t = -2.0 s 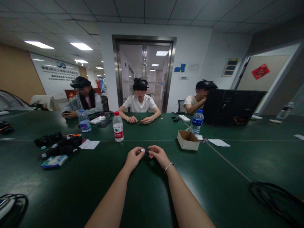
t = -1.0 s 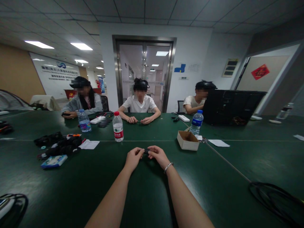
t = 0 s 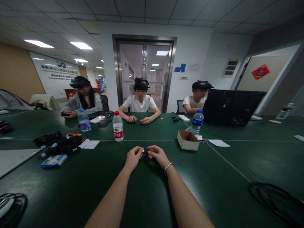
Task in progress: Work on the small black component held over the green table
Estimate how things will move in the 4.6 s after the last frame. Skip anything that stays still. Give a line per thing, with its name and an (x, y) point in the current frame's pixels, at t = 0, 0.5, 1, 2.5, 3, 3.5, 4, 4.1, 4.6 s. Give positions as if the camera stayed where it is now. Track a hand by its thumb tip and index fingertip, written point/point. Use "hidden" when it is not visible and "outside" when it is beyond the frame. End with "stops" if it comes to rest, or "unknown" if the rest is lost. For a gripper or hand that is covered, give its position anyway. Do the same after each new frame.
small black component with white tip: (145, 152) (146, 151) (145, 153) hidden (100, 190) (139, 150) (138, 149) (139, 149) (141, 148)

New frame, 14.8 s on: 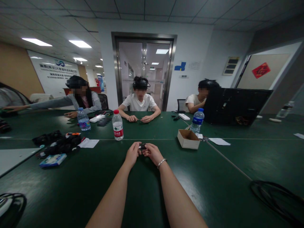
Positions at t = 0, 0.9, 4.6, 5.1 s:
small black component with white tip: (143, 148) (143, 147) hidden (159, 157)

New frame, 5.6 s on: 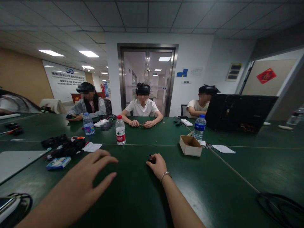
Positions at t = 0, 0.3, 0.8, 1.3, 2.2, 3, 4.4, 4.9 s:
left hand: (112, 178)/(115, 164) (152, 156)/(154, 147) (148, 155)/(149, 153) (146, 154)/(147, 151) (146, 151)/(145, 157) (145, 149)/(144, 161) (148, 154)/(147, 153) (147, 152)/(147, 155)
right hand: (148, 162)/(151, 160) (150, 161)/(151, 159) (149, 160)/(149, 156) (150, 156)/(151, 151) (150, 157)/(150, 152) (151, 159)/(151, 153) (151, 154)/(151, 154) (150, 157)/(151, 152)

